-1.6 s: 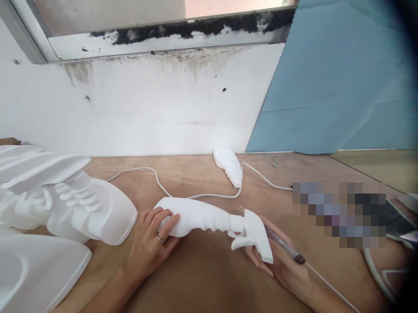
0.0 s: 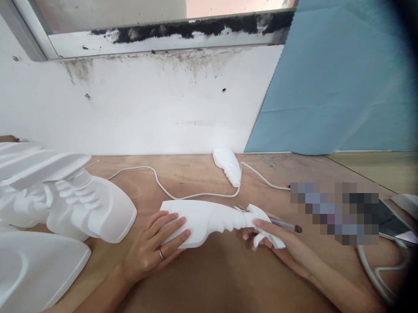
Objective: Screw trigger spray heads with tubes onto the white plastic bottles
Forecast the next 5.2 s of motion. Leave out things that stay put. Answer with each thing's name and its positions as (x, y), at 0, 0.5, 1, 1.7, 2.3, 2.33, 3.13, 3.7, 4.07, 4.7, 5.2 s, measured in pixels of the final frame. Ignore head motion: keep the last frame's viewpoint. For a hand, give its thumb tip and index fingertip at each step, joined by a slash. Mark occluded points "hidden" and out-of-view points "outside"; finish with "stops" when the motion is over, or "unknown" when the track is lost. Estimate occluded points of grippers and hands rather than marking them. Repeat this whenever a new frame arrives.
white plastic bottle: (199, 222) (203, 228) (175, 203) (200, 169) stops
white trigger spray head: (263, 226) (263, 227) (310, 212) (260, 226) (250, 235) (249, 235) (214, 238) (211, 234) (210, 233) (195, 217) (194, 219)
clear-handled screwdriver: (281, 223) (292, 233) (341, 233) (288, 246) (276, 242) (273, 242) (257, 260) (239, 251) (249, 272) (257, 223) (260, 260)
thin white dip tube: hidden hidden (255, 179) (199, 200) (219, 191) (218, 191) (254, 190) (269, 219) (270, 219) (270, 193) (328, 249)
left hand: (179, 244)/(188, 234) (175, 242)/(181, 222) (151, 196)/(155, 196) (188, 175)/(191, 167) (200, 202)/(208, 199) (203, 208)/(210, 204) (209, 240)/(220, 223) (207, 232)/(216, 216) (214, 229)/(208, 215) (197, 210)/(193, 205) (198, 212)/(193, 210)
right hand: (252, 217)/(242, 218) (250, 230)/(252, 220) (287, 210)/(309, 205) (254, 228)/(262, 224) (242, 233)/(249, 221) (240, 233)/(247, 222) (238, 235)/(228, 233) (226, 236)/(218, 227) (228, 251)/(221, 239) (247, 214)/(249, 191) (241, 249)/(230, 232)

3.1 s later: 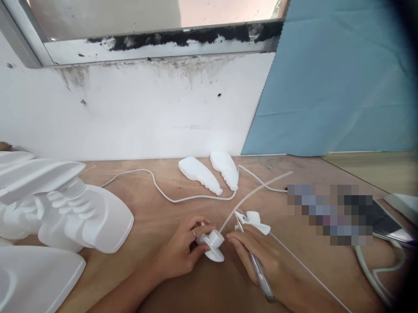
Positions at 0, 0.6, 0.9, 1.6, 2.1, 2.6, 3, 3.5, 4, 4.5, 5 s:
white trigger spray head: (212, 244) (209, 240) (209, 240) (193, 223) (193, 225) (195, 227) stops
clear-handled screwdriver: (257, 267) (238, 258) (248, 280) (255, 228) (260, 267) (250, 266) (249, 263) (249, 253) (245, 243) (242, 241) (245, 276)
thin white dip tube: (251, 194) (267, 224) (268, 224) (267, 197) (325, 254) stops
left hand: (208, 247)/(219, 229) (205, 239)/(214, 222) (212, 236)/(206, 221) (195, 217)/(191, 210) (196, 218)/(191, 216) (200, 221)/(195, 220) (204, 224)/(198, 223) (202, 224)/(195, 220) (200, 225)/(198, 224) (198, 222)/(197, 220) (199, 219)/(198, 217)
right hand: (237, 241)/(227, 239) (225, 242)/(217, 233) (227, 257)/(220, 246) (245, 218)/(247, 195) (240, 255)/(228, 238) (233, 259)/(225, 249) (230, 256)/(222, 250) (228, 244)/(222, 245) (229, 240)/(224, 245) (226, 244)/(216, 246) (225, 275)/(209, 252)

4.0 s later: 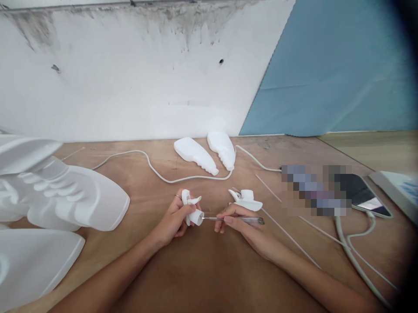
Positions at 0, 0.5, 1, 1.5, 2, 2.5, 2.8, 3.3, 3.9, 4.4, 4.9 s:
white trigger spray head: (192, 210) (191, 205) (193, 207) (188, 198) (192, 201) (194, 206) (194, 208) (193, 206) (194, 207) (195, 210) (193, 207)
clear-handled screwdriver: (239, 219) (236, 217) (239, 248) (248, 234) (255, 240) (244, 236) (243, 222) (249, 216) (244, 223) (243, 222) (249, 221)
left hand: (197, 204)/(194, 203) (194, 201)/(193, 200) (196, 199)/(194, 196) (192, 197)/(190, 191) (193, 198)/(194, 189) (197, 201)/(196, 195) (196, 201)/(196, 195) (194, 198)/(194, 193) (197, 200)/(196, 196) (199, 203)/(198, 197) (195, 198)/(195, 195)
right hand: (224, 217)/(219, 221) (221, 220)/(211, 222) (219, 247)/(204, 228) (230, 223)/(219, 215) (234, 228)/(220, 223) (227, 227)/(224, 224) (228, 218)/(226, 221) (237, 209)/(233, 213) (227, 214)/(224, 218) (228, 216)/(228, 225) (235, 214)/(231, 217)

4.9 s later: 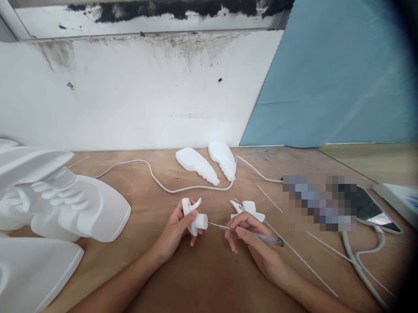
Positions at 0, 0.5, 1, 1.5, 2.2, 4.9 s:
white trigger spray head: (194, 217) (195, 216) (197, 227) (196, 225) (214, 211) (214, 211)
clear-handled screwdriver: (251, 234) (250, 238) (240, 235) (232, 236) (263, 229) (244, 250)
left hand: (196, 209)/(196, 205) (199, 211)/(198, 206) (201, 219)/(202, 214) (198, 216)/(199, 210) (203, 221)/(198, 192) outside
right hand: (237, 226)/(233, 229) (232, 234)/(229, 235) (229, 232)/(227, 237) (228, 226)/(224, 235) (244, 213)/(240, 218) (232, 267)/(224, 254)

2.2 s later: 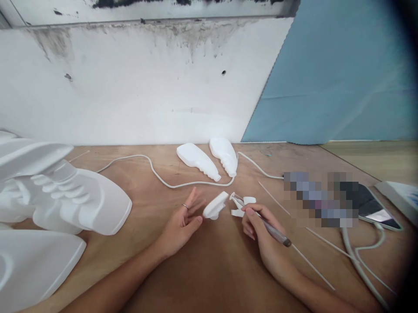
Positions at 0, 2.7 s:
clear-handled screwdriver: (265, 224) (245, 245)
left hand: (204, 216)/(199, 188) outside/(273, 312)
right hand: (245, 208)/(241, 214) (233, 261)/(225, 249)

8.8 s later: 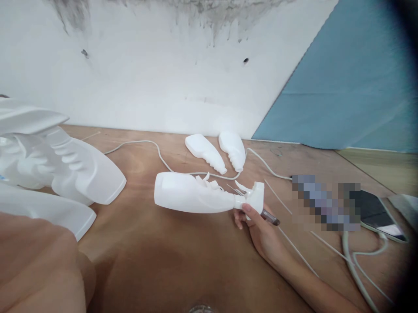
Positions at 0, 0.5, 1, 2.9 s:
right hand: (241, 203)/(241, 207) (241, 203)/(241, 206) (242, 202)/(242, 207) (237, 205)/(237, 196)

